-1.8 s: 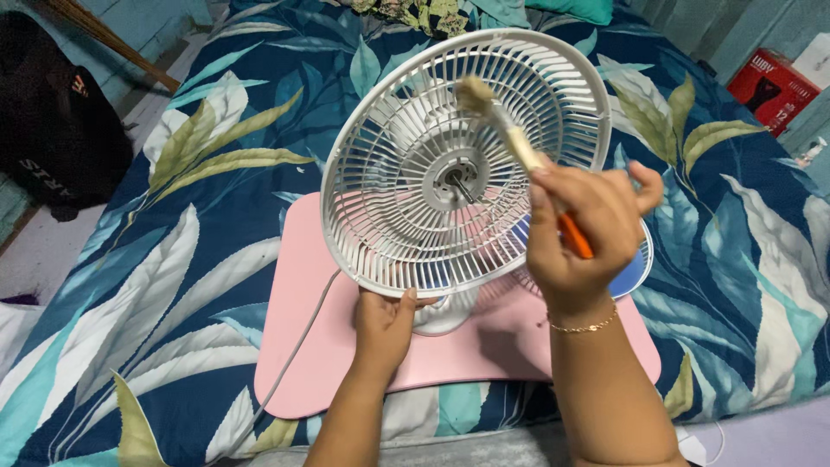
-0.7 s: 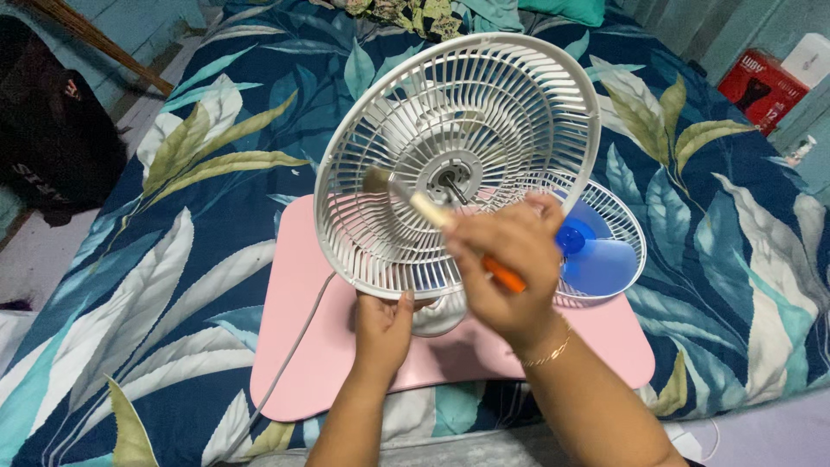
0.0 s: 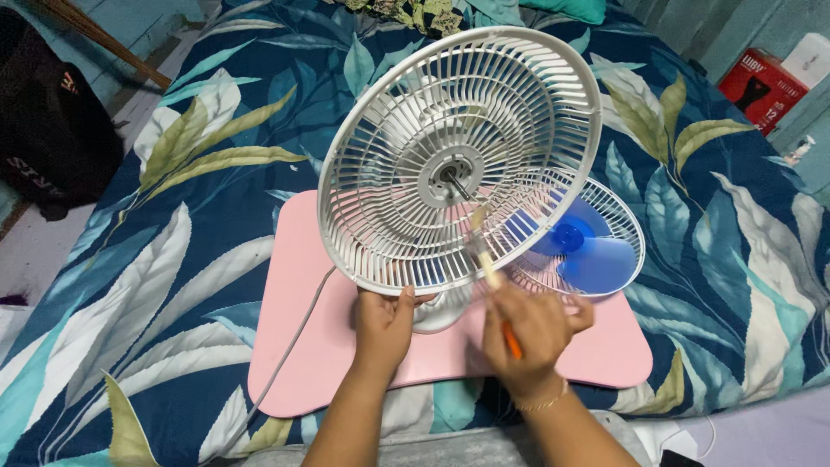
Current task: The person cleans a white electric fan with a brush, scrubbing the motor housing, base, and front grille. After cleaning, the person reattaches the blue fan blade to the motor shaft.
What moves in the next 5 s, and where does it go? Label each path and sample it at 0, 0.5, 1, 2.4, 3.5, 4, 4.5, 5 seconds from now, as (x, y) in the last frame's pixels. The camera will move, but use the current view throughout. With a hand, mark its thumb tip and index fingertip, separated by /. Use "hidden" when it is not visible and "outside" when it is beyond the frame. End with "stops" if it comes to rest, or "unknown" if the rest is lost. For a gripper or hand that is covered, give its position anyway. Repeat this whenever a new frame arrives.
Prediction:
paintbrush with orange-tipped handle: (490, 275) (445, 238) (528, 223) (452, 258) hidden (527, 173) (417, 269) (412, 205)
right hand: (494, 298)/(493, 294) (460, 265)/(460, 260) (531, 249)/(532, 250) (459, 284)/(463, 285) (587, 362)/(595, 347) (551, 216)/(556, 203) (442, 295)/(433, 283) (436, 235)/(432, 227)

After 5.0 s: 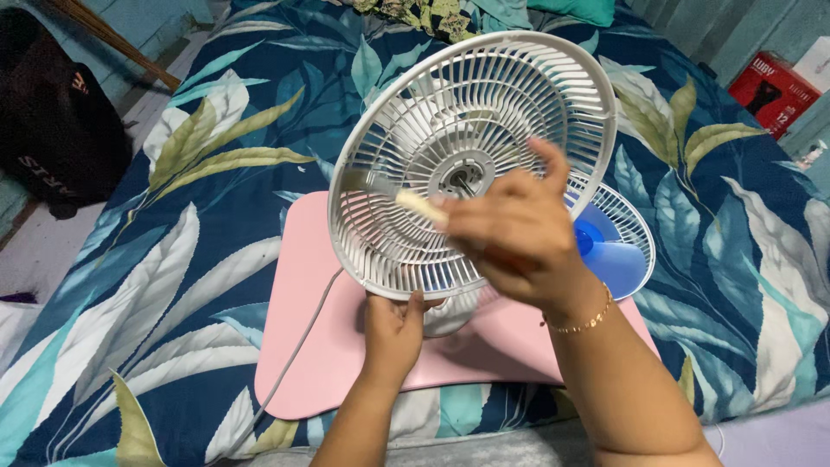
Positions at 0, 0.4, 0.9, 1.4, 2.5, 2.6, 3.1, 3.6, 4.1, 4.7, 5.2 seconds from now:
paintbrush with orange-tipped handle: (421, 208) (598, 143) (542, 137) (413, 283) (526, 280) (484, 311) (566, 239) (592, 151) (466, 302) (442, 193) (502, 279)
right hand: (446, 238)/(442, 230) (600, 164)/(602, 162) (543, 181)/(550, 167) (437, 308)/(425, 302) (525, 307)/(523, 293) (493, 343)/(488, 328) (566, 266)/(564, 258) (602, 202)/(592, 203) (474, 316)/(470, 311) (499, 210)/(488, 200) (518, 278)/(515, 274)

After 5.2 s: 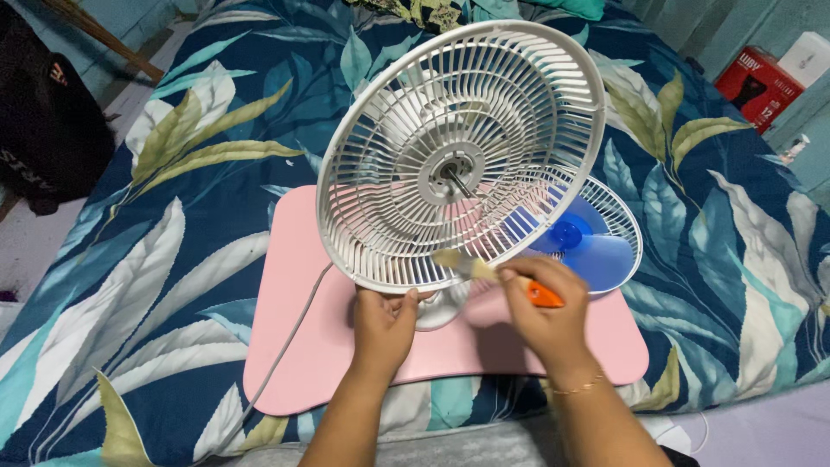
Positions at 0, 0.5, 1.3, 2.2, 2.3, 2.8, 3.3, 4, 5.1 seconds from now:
paintbrush with orange-tipped handle: (493, 274) (564, 212) (415, 231) (532, 242) (497, 267) (415, 216) (522, 251) (534, 178) (533, 223)
right hand: (509, 273)/(506, 269) (559, 245)/(555, 231) (445, 263)/(440, 249) (531, 263)/(538, 257) (501, 294)/(502, 285) (436, 246)/(435, 235) (523, 272)/(528, 266) (547, 201)/(548, 194) (543, 246)/(541, 236)

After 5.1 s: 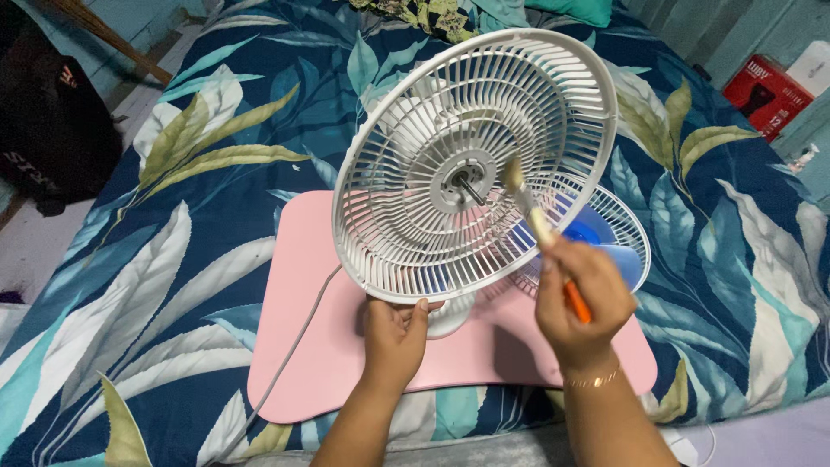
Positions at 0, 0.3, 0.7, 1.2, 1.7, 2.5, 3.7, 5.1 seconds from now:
paintbrush with orange-tipped handle: (542, 231) (465, 281) (555, 217) (427, 279) (443, 277) (599, 171) (454, 280) (481, 138)
right hand: (552, 254)/(550, 244) (480, 307)/(478, 292) (563, 239)/(564, 229) (449, 309)/(442, 295) (457, 310)/(452, 294) (602, 196)/(603, 189) (475, 274)/(468, 271) (488, 173)/(492, 166)

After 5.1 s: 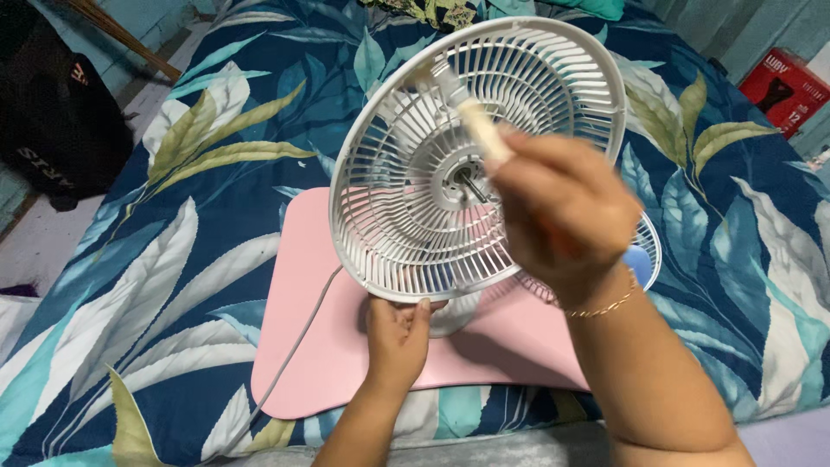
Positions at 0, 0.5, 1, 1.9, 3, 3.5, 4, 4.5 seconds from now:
paintbrush with orange-tipped handle: (484, 134) (596, 220) (466, 319) (466, 345) (518, 337) (551, 311) (552, 300) (548, 295)
right hand: (492, 170)/(495, 163) (593, 249)/(592, 234) (481, 335)/(471, 324) (480, 371)/(471, 359) (537, 347)/(529, 338) (580, 302)/(575, 293) (573, 287)/(577, 286) (565, 283)/(572, 286)

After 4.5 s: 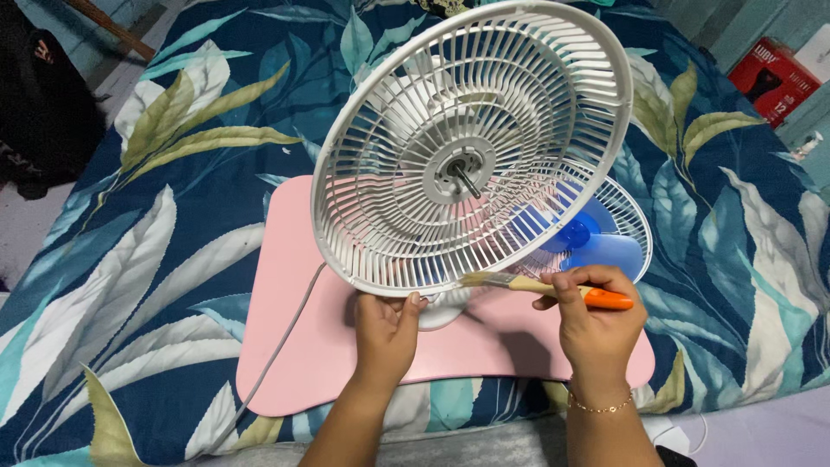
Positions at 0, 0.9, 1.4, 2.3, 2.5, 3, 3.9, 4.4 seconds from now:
paintbrush with orange-tipped handle: (542, 288) (646, 201) (634, 115) (380, 275) (385, 311) (442, 330) (468, 327) (568, 282)
left hand: (415, 297)/(399, 270) (416, 297)/(402, 276) (416, 298)/(398, 274) (427, 295)/(400, 280) (417, 294)/(396, 296) (415, 303)/(398, 274) stops
right hand: (559, 276)/(566, 279) (649, 211)/(657, 221) (626, 147)/(632, 139) (400, 324)/(397, 313) (408, 360)/(400, 341) (457, 359)/(452, 348) (484, 349)/(480, 337) (573, 303)/(578, 294)

